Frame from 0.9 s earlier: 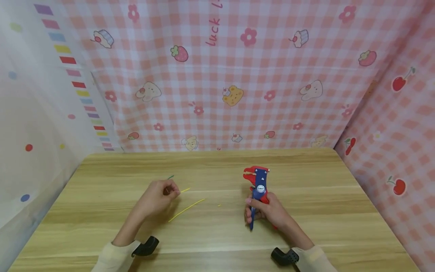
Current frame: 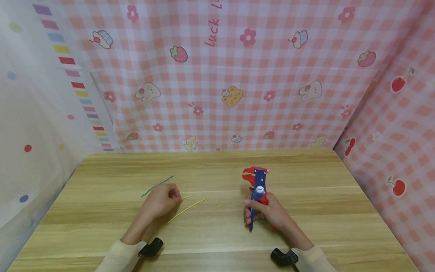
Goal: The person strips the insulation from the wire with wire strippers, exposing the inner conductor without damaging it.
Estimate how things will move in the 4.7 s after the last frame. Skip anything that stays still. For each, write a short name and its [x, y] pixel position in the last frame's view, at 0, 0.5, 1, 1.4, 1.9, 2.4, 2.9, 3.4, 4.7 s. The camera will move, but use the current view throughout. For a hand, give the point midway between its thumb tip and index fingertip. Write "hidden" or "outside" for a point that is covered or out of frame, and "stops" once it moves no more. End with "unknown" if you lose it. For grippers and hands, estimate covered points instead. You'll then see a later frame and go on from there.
red and blue wire stripper: [260, 191] [259, 191] [259, 191] [259, 191] [259, 192] [258, 192] [255, 194] [253, 196] [248, 200]
green wire: [157, 185] [157, 185] [160, 184] [156, 182] [156, 180] [163, 179] [175, 178] [184, 182] [191, 184]
left hand: [180, 196] [175, 188] [168, 179] [162, 178] [164, 179] [172, 180] [181, 180] [191, 182] [204, 187]
right hand: [243, 198] [243, 198] [243, 197] [244, 198] [243, 198] [243, 199] [241, 203] [239, 206] [235, 210]

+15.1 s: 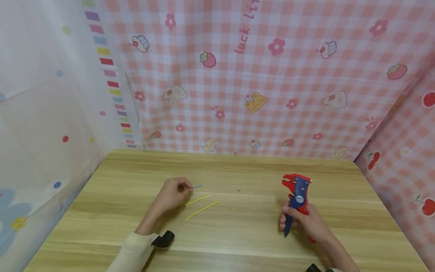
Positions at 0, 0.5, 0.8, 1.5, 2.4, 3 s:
red and blue wire stripper: [299, 200] [308, 198] [308, 197] [306, 196] [304, 197] [308, 196]
right hand: [278, 204] [286, 203] [289, 203] [293, 204] [295, 205] [299, 204]

